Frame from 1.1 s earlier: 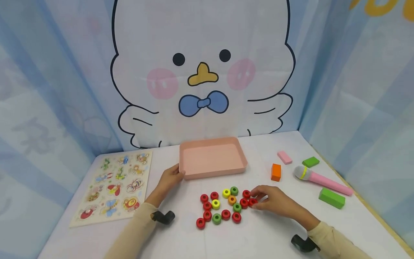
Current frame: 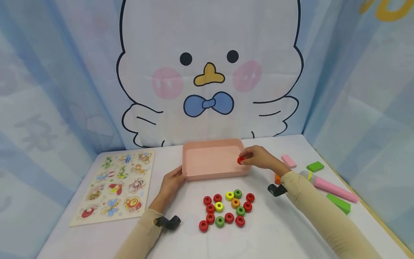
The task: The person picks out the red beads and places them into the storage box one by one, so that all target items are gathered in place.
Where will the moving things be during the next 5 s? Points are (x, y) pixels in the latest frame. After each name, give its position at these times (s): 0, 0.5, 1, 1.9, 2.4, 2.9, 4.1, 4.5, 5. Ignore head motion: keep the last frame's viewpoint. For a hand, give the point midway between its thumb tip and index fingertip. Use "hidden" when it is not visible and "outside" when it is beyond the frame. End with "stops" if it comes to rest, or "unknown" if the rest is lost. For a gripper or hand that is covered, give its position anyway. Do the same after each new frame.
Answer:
red bead: (241, 160) (232, 163) stops
red bead: (250, 198) (250, 198) (250, 198) (250, 197) (249, 178) (235, 155) (231, 156) stops
right hand: (241, 160) (233, 163) (232, 163) (250, 194) (248, 178) (236, 155) (233, 155) (243, 165) (246, 199)

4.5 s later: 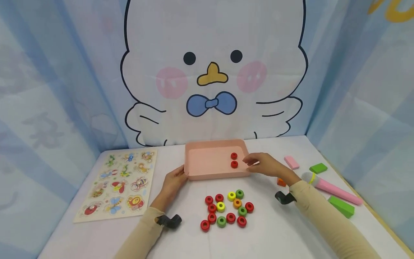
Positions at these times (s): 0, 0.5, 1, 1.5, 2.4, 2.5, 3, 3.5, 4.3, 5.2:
red bead: (249, 207) (250, 207) (249, 190) (230, 164) (221, 166) stops
red bead: (241, 222) (241, 222) (241, 222) (241, 222) (241, 222) (241, 222) (241, 222) (241, 222) (241, 221) (232, 169)
right hand: (245, 166) (248, 199) (249, 189) (231, 164) (221, 166) (221, 167) (224, 165) (241, 189) (240, 221) (234, 169)

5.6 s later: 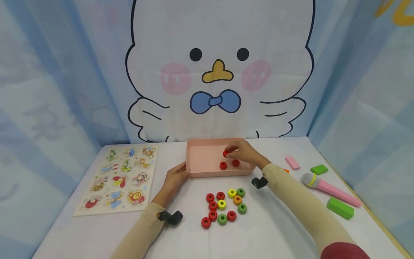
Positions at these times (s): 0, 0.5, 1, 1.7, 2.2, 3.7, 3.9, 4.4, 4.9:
red bead: (232, 216) (232, 216) (232, 216) (232, 216) (232, 216) hidden hidden hidden (235, 149)
right hand: (227, 153) (225, 156) (226, 155) (237, 192) (229, 215) (237, 143) (235, 143) (234, 146) (234, 148)

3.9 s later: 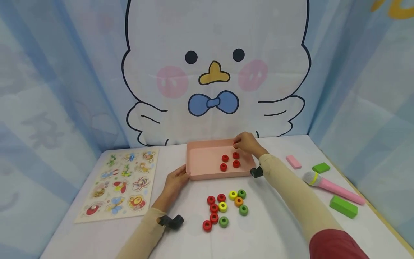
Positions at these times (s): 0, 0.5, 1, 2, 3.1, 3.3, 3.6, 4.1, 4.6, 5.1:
red bead: (221, 198) (221, 198) (221, 198) (221, 198) (225, 173) (225, 161) (223, 153) stops
right hand: (235, 144) (234, 147) (234, 148) (227, 178) (226, 174) (226, 162) (223, 152) (224, 147) (223, 150) (223, 145)

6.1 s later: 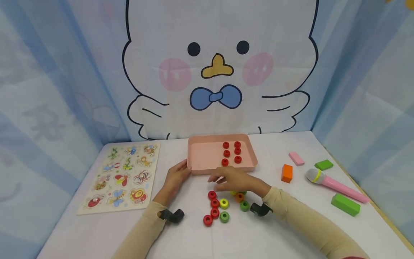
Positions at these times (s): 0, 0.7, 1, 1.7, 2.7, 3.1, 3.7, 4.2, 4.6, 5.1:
red bead: (212, 195) (212, 195) (211, 194) (211, 180) (212, 162) stops
red bead: (215, 204) (215, 204) (215, 204) (215, 204) (215, 204) (215, 204) (215, 204) (213, 205) (213, 199) (212, 163)
right hand: (213, 186) (212, 196) (212, 194) (211, 180) (212, 162) (212, 161) (215, 187) (213, 205) (214, 199) (213, 163)

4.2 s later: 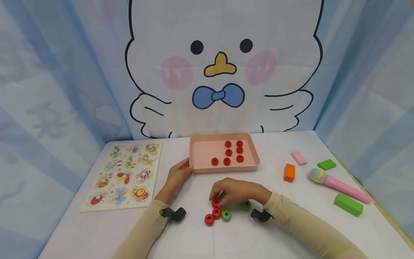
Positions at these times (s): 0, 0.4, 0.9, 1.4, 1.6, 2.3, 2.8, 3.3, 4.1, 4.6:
red bead: (215, 204) (215, 198) (214, 162) (216, 150) stops
red bead: (217, 213) (217, 213) (217, 213) (217, 213) (217, 213) (217, 213) (217, 213) (217, 213) (216, 213) (216, 175)
right hand: (215, 204) (216, 198) (216, 162) (216, 150) (216, 149) (216, 150) (220, 152) (216, 193) (216, 215) (216, 177)

